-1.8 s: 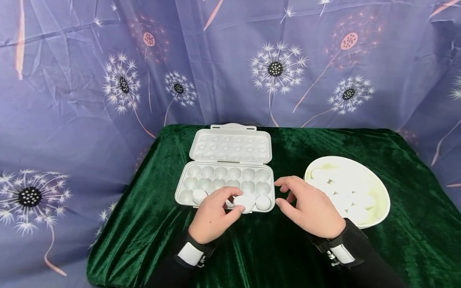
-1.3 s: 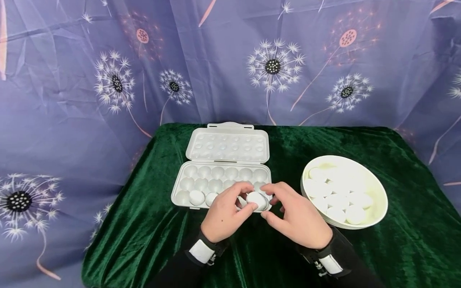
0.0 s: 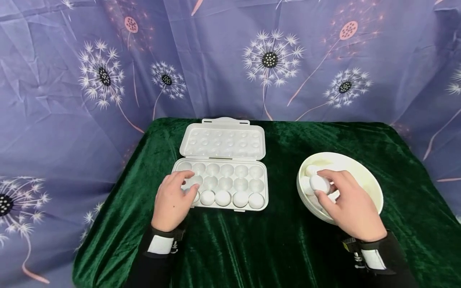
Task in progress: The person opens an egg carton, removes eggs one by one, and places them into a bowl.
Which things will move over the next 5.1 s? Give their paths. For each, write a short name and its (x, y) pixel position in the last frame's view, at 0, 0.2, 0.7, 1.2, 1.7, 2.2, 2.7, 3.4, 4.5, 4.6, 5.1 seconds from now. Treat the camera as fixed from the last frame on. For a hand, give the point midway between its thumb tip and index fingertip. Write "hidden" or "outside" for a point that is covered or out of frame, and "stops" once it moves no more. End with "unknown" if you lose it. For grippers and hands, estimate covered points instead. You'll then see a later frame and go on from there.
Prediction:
white egg: (320, 185) (332, 184) stops
white egg: (193, 197) (193, 197) (193, 197) (191, 195) (190, 195) (198, 191) (230, 200) (257, 212) (306, 191) (316, 190) (325, 193)
left hand: (199, 180) (192, 182) (193, 186) (195, 191) (194, 191) (202, 189) (234, 199) (260, 211) (218, 189) (212, 188) (208, 191)
right hand: (321, 184) (335, 184) (334, 184) (337, 182) (335, 183) (310, 189) (279, 200) (260, 216) (308, 193) (317, 190) (327, 194)

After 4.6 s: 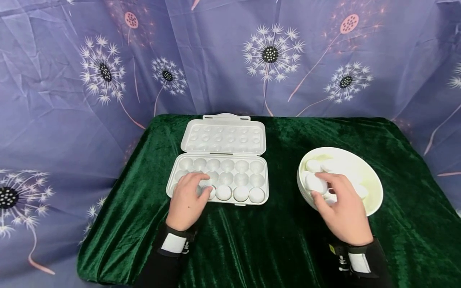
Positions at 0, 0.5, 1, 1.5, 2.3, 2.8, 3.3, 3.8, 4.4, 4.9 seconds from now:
white egg: (316, 184) (325, 188) stops
white egg: (209, 192) (209, 192) (209, 191) (209, 191) (220, 187) (248, 198) (257, 205) (296, 185) (362, 167) (351, 175)
left hand: (213, 183) (209, 186) (213, 189) (213, 187) (223, 184) (250, 195) (259, 201) (236, 185) (212, 181) (222, 187)
right hand: (317, 185) (327, 188) (328, 188) (330, 187) (295, 191) (258, 204) (256, 208) (298, 187) (361, 165) (350, 174)

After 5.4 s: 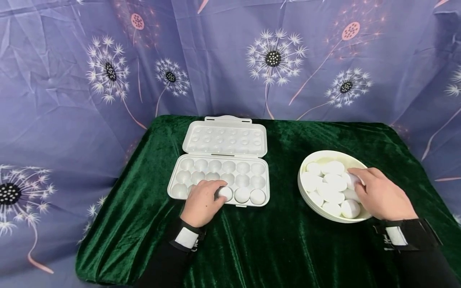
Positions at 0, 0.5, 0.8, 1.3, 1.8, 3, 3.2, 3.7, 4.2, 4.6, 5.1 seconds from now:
white egg: (225, 194) (225, 188) (228, 186) (245, 194) (261, 210) (291, 199) (307, 195) (355, 194) (351, 195) stops
left hand: (229, 191) (227, 186) (230, 184) (246, 194) (263, 207) (251, 194) (246, 191) (243, 191) (248, 193) (250, 192) (249, 189)
right hand: (354, 176) (364, 175) (362, 171) (319, 187) (274, 214) (291, 200) (309, 196) (358, 194) (353, 197) (355, 196) (357, 193)

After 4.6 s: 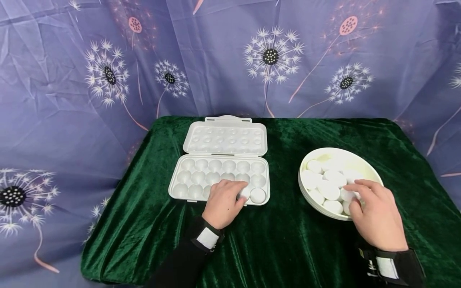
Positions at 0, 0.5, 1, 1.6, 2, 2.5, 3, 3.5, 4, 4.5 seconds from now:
white egg: (243, 193) (242, 189) (253, 187) (270, 209) (269, 208) (280, 200) (313, 174) (315, 166) (315, 166) hidden
left hand: (249, 191) (248, 188) (256, 185) (274, 206) (273, 206) (270, 194) (259, 184) (261, 186) (263, 186) (266, 189)
right hand: (355, 194) (357, 191) (327, 192) (274, 210) (269, 210) (281, 201) (313, 178) (317, 168) (316, 167) (304, 169)

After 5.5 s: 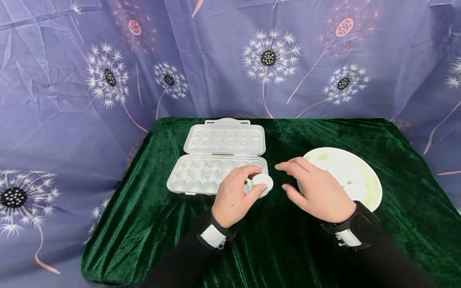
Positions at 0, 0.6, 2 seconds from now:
white egg: (262, 183) (272, 192) (342, 181)
left hand: (266, 179) (273, 184) (258, 186)
right hand: (282, 178) (273, 192) (344, 180)

